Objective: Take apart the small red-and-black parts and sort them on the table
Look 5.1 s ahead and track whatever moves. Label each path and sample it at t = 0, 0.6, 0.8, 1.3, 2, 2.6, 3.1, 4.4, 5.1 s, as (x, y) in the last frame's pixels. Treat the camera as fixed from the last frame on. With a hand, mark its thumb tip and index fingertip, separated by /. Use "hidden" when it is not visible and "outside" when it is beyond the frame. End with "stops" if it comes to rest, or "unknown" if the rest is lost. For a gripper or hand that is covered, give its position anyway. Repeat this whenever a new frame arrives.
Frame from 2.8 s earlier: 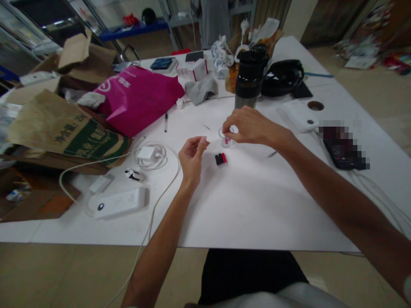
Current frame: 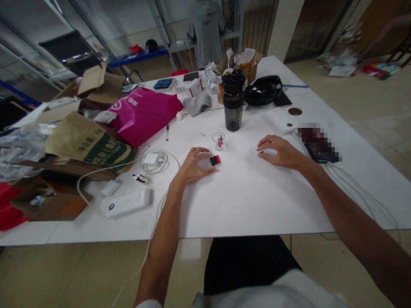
black plug sleeve: (212, 161) (211, 159) (206, 150) (207, 143) (231, 157) (233, 158) (234, 160) stops
small metal pin: hidden hidden (263, 142) (261, 141) (240, 157) (239, 158) hidden hidden hidden
left hand: (218, 171)/(215, 158) (214, 168)/(211, 156) (213, 160)/(205, 146) (211, 152)/(207, 138) (230, 163)/(231, 157) (231, 164)/(232, 157) (232, 165)/(233, 158) stops
right hand: (259, 155)/(257, 154) (261, 146)/(261, 145) (264, 139)/(266, 139) (261, 140)/(262, 138) (243, 162)/(242, 158) (241, 162)/(240, 161) (242, 162)/(240, 162) (239, 166)/(239, 162) (240, 161)/(242, 164)

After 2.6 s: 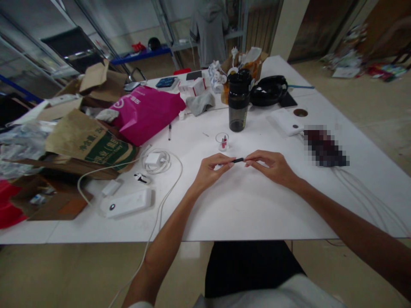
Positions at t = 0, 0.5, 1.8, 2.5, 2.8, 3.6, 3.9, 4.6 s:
black plug sleeve: (238, 160) (240, 162) (240, 163) (241, 163) (241, 162) (241, 161) (241, 160) (210, 131)
left hand: (235, 166)/(237, 159) (236, 167)/(238, 160) (237, 168)/(239, 161) (238, 168)/(240, 162) (237, 166)/(239, 159) (238, 165)/(239, 159) (238, 165)/(238, 159) (217, 149)/(215, 144)
right hand: (247, 164)/(244, 162) (247, 164)/(245, 163) (244, 167)/(244, 164) (245, 162)/(246, 166) (247, 162)/(248, 165) (248, 163)/(249, 163) (249, 163)/(248, 160) (209, 125)/(212, 126)

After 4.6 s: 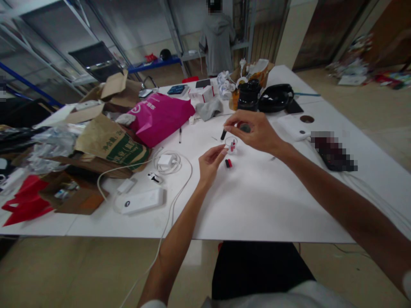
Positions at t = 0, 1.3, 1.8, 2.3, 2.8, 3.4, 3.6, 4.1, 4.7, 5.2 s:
black plug sleeve: (223, 134) (231, 141) (231, 143) (232, 143) (231, 143) (231, 143) (231, 143) (230, 144) hidden hidden
left hand: (228, 151)/(225, 147) (221, 147)/(220, 148) stops
right hand: (223, 129)/(225, 130) (233, 136)/(229, 138) (234, 137)/(230, 140) (235, 139)/(231, 142) (234, 139)/(230, 142) (234, 139)/(231, 142) (234, 139)/(231, 142) (228, 142)/(228, 142) stops

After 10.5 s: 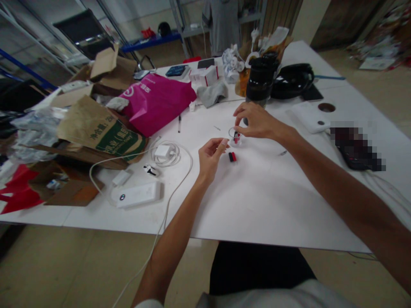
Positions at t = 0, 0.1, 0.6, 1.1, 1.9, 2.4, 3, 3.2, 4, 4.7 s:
black plug sleeve: (231, 157) (231, 157) (231, 157) (231, 157) (231, 157) (231, 157) (231, 157) (231, 157) (231, 156) (256, 148)
left hand: (228, 139)/(228, 142) (228, 139)/(228, 142) (228, 139)/(228, 142) (228, 139)/(228, 142) (229, 139)/(228, 142) (228, 139)/(228, 142) (229, 141)/(228, 142) (237, 158)/(228, 144) (234, 167)/(230, 153) (246, 155)/(248, 149)
right hand: (233, 129)/(236, 130) (234, 129)/(235, 130) (234, 130)/(233, 131) (233, 130)/(233, 131) (233, 131)/(234, 132) (233, 131)/(234, 133) (234, 126)/(235, 125) (254, 118)/(252, 114) (283, 149)/(283, 149) (277, 152)/(277, 151)

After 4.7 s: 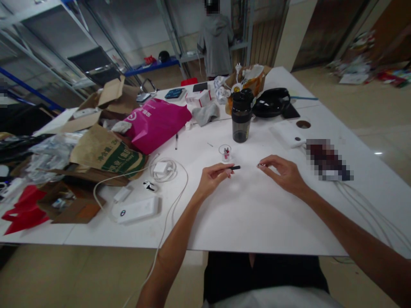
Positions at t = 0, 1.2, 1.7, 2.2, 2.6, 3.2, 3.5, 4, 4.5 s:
black plug sleeve: (236, 168) (242, 171) (243, 174) (245, 178) (244, 178) (245, 177) (244, 177) (246, 179) (235, 171)
small metal pin: (259, 166) (248, 173) hidden hidden hidden hidden hidden hidden hidden
left hand: (232, 171)/(234, 165) (240, 175)/(243, 172) (241, 178)/(244, 171) (242, 178)/(246, 173) (243, 178)/(246, 172) (242, 178)/(246, 170) (243, 178)/(245, 170) (245, 181)/(248, 173) (239, 173)/(237, 167)
right hand: (259, 168)/(259, 166) (251, 176)/(247, 175) (251, 176)/(250, 175) (252, 177)/(251, 176) (252, 176)/(252, 178) (251, 176)/(253, 178) (253, 175)/(255, 178) (254, 174)/(258, 181) (242, 166)/(242, 165)

